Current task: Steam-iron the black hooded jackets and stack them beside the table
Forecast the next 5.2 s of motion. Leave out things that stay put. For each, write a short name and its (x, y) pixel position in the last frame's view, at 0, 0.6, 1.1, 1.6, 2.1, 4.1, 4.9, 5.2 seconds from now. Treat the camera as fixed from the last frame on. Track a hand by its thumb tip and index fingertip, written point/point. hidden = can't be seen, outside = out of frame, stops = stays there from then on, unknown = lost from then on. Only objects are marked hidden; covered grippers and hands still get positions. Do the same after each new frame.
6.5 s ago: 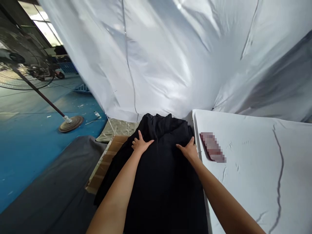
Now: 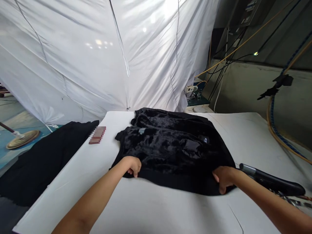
black steam iron with hose: (266, 187) (266, 187) (266, 187) (278, 181) (284, 178) hidden (236, 188) (226, 183)
left hand: (138, 173)/(140, 171) (157, 154)/(153, 142) (166, 170)/(170, 163) (212, 184)/(217, 175) (223, 181)/(221, 169) (201, 174)/(199, 162) (160, 173)/(159, 167) (157, 172)/(155, 163)

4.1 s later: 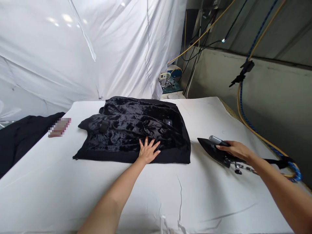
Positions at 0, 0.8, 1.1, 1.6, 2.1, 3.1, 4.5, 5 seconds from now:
black steam iron with hose: hidden (180, 156) (173, 154) (152, 153) (114, 154) (81, 155) (83, 157) (79, 154)
left hand: (160, 150)/(160, 141) (124, 154)/(124, 149) (121, 153)/(122, 146) (115, 152)/(117, 143) (80, 149)/(82, 145) (82, 153)/(81, 144) (48, 155)/(51, 149) (54, 149)/(59, 144)

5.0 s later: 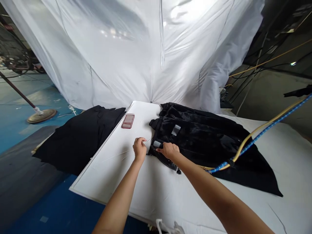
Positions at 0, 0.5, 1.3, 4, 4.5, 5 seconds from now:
black hooded jacket with plush lining: (205, 140) (205, 140) (205, 140) (207, 133) (210, 134) (212, 136)
black steam iron with hose: (166, 156) (207, 172) (293, 206) (306, 192) stops
left hand: (142, 144)/(146, 141) (164, 148)/(169, 146) (220, 164)/(226, 165) (177, 129)/(172, 126) (173, 137)/(172, 129) (172, 138)/(174, 133)
right hand: (157, 149)/(164, 149) (198, 162)/(204, 161) (283, 184)/(291, 191) (248, 141)/(247, 142) (247, 146)/(255, 144) (258, 161)/(255, 158)

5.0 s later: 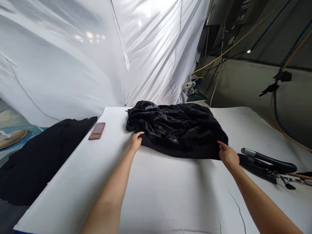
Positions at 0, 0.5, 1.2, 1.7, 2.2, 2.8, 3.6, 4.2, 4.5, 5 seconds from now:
black hooded jacket with plush lining: (178, 130) (170, 136) (179, 136) stops
black steam iron with hose: (263, 167) (263, 167) (263, 167) (262, 165) (246, 171) (227, 178) (212, 173) (194, 168) (194, 169) (179, 161)
left hand: (140, 139)/(142, 133) (166, 161)/(170, 162) (215, 179)/(212, 165) (219, 181)/(211, 163) (218, 181)/(211, 163) (180, 168)/(181, 168) (174, 168)/(171, 153) (147, 158)/(144, 152) (145, 153)/(150, 148) (144, 158)/(143, 144)
right hand: (218, 147)/(217, 144) (225, 163)/(223, 159) (239, 175)/(233, 168) (254, 162)/(254, 155) unknown

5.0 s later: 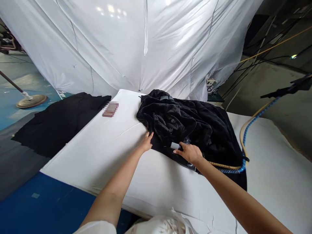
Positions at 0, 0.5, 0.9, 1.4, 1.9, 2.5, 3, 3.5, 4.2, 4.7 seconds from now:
black steam iron with hose: (184, 156) (178, 153) (170, 154) (153, 144) (180, 157) (187, 163) (179, 160) (169, 152) (164, 155) (222, 188)
left hand: (151, 145)/(152, 132) (149, 146)/(150, 133) (146, 133)/(150, 129) (138, 122)/(142, 118) (142, 132)/(142, 129) (150, 139)/(150, 134) (148, 140)/(153, 134) (145, 138)/(150, 132) (139, 131)/(147, 128) (189, 151)/(186, 134)
right hand: (175, 149)/(180, 146) (167, 144)/(173, 142) (160, 145)/(167, 145) (146, 135)/(153, 136) (169, 147)/(176, 148) (178, 151)/(184, 151) (169, 150)/(175, 150) (160, 142)/(166, 143) (153, 147)/(160, 146) (211, 173)/(217, 172)

